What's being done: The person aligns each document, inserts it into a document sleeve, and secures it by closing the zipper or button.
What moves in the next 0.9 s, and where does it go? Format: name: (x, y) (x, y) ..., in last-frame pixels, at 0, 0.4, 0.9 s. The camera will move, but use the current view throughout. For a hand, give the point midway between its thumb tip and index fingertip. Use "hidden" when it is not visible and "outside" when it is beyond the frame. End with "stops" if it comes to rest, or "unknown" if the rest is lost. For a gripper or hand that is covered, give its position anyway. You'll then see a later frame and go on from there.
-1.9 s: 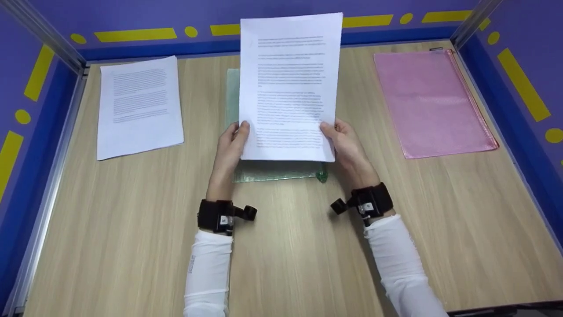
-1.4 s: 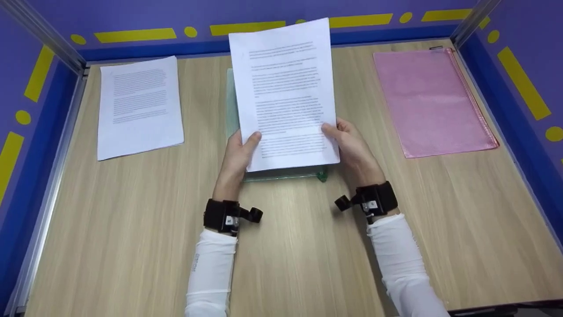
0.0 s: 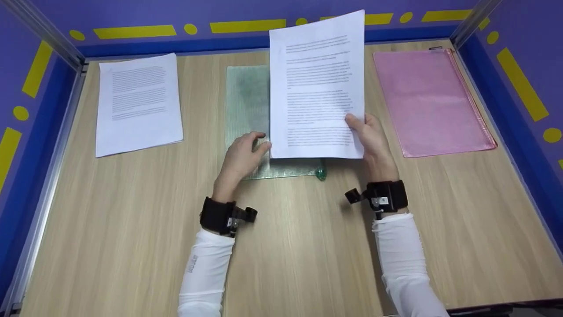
left hand: (271, 142) (265, 153) (256, 153)

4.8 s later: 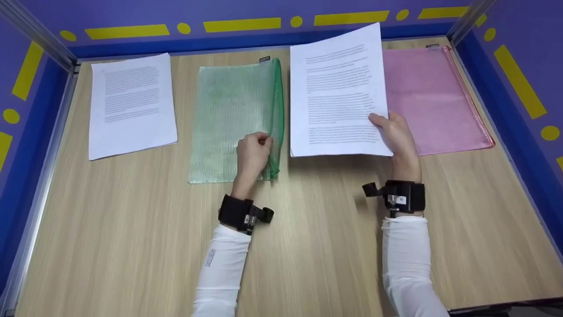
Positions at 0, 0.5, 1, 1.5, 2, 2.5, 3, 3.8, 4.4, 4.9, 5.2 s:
stack of printed white pages: (338, 97) (334, 108) (327, 115) (317, 109) (316, 105) (316, 105) (316, 106) (313, 109) (303, 112) stops
right hand: (369, 116) (367, 123) (359, 126) (348, 122) (347, 119) (346, 120) (347, 121) (344, 120) (329, 124) (345, 119) (343, 124)

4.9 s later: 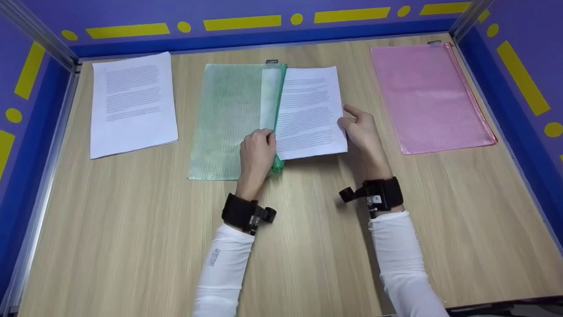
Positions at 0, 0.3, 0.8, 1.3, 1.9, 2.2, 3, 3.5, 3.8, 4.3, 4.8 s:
stack of printed white pages: (303, 113) (301, 113) (293, 114) (283, 115) (266, 117) (262, 118) (252, 120) (247, 121) (246, 121) (240, 125) (238, 124)
right hand: (346, 117) (344, 122) (333, 123) (326, 124) (310, 125) (307, 126) (297, 131) (292, 133) (291, 134) (286, 138) (298, 131)

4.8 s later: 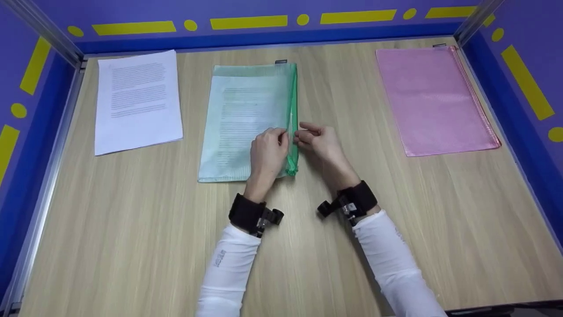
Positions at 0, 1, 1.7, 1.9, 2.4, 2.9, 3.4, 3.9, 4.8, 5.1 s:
stack of printed white pages: (245, 125) (245, 125) (245, 125) (245, 125) (244, 119) (244, 115) (246, 112) stops
green mesh zipper sleeve: (250, 121) (249, 120) (249, 120) (249, 120) (249, 116) (248, 111) stops
left hand: (289, 136) (293, 152) (288, 174) (288, 171) (287, 165) (279, 148) (277, 133) (285, 141) stops
right hand: (304, 131) (324, 120) (322, 122) (321, 122) (320, 123) (318, 125) (317, 125) (309, 124) (293, 138) (298, 134)

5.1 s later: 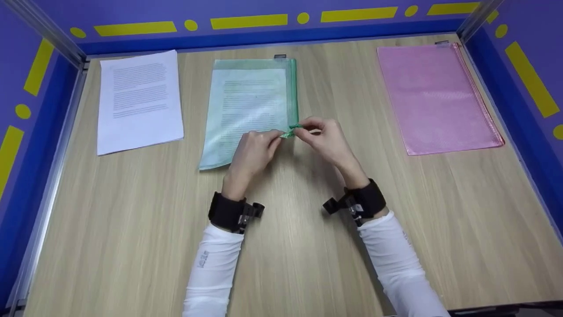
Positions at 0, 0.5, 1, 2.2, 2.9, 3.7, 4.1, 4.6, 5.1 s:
stack of printed white pages: (247, 111) (248, 111) (247, 112) (260, 113) (269, 109) (273, 106) (272, 106) (264, 108) (269, 101)
green mesh zipper sleeve: (251, 107) (251, 108) (250, 108) (264, 110) (274, 106) (278, 104) (276, 104) (268, 106) (273, 99)
left hand: (287, 141) (286, 139) (283, 138) (283, 135) (266, 129) (235, 124) (223, 122) (206, 121) (226, 119)
right hand: (297, 133) (304, 131) (308, 131) (322, 122) (326, 120) (336, 115) (344, 113) (363, 111) (355, 104)

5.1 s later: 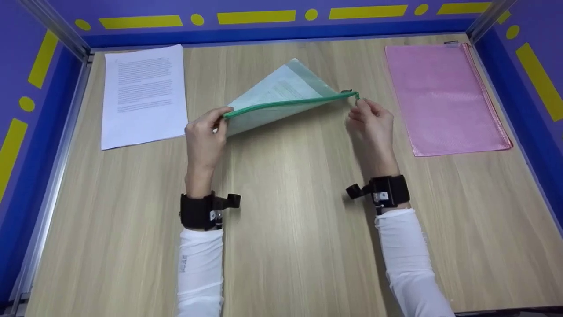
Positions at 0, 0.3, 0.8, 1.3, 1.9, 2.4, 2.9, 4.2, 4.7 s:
stack of printed white pages: (276, 99) (284, 100) (294, 109) (301, 110) (303, 91) (310, 89) (315, 86) (313, 109) (322, 107)
green mesh zipper sleeve: (281, 97) (288, 98) (298, 106) (304, 107) (307, 87) (312, 84) (317, 82) (314, 105) (324, 103)
left hand: (233, 116) (267, 124) (314, 153) (305, 152) (257, 124) (266, 130) (277, 128) (289, 161) (302, 160)
right hand: (363, 103) (342, 110) (323, 119) (334, 123) (341, 114) (348, 112) (364, 116) (329, 148) (341, 146)

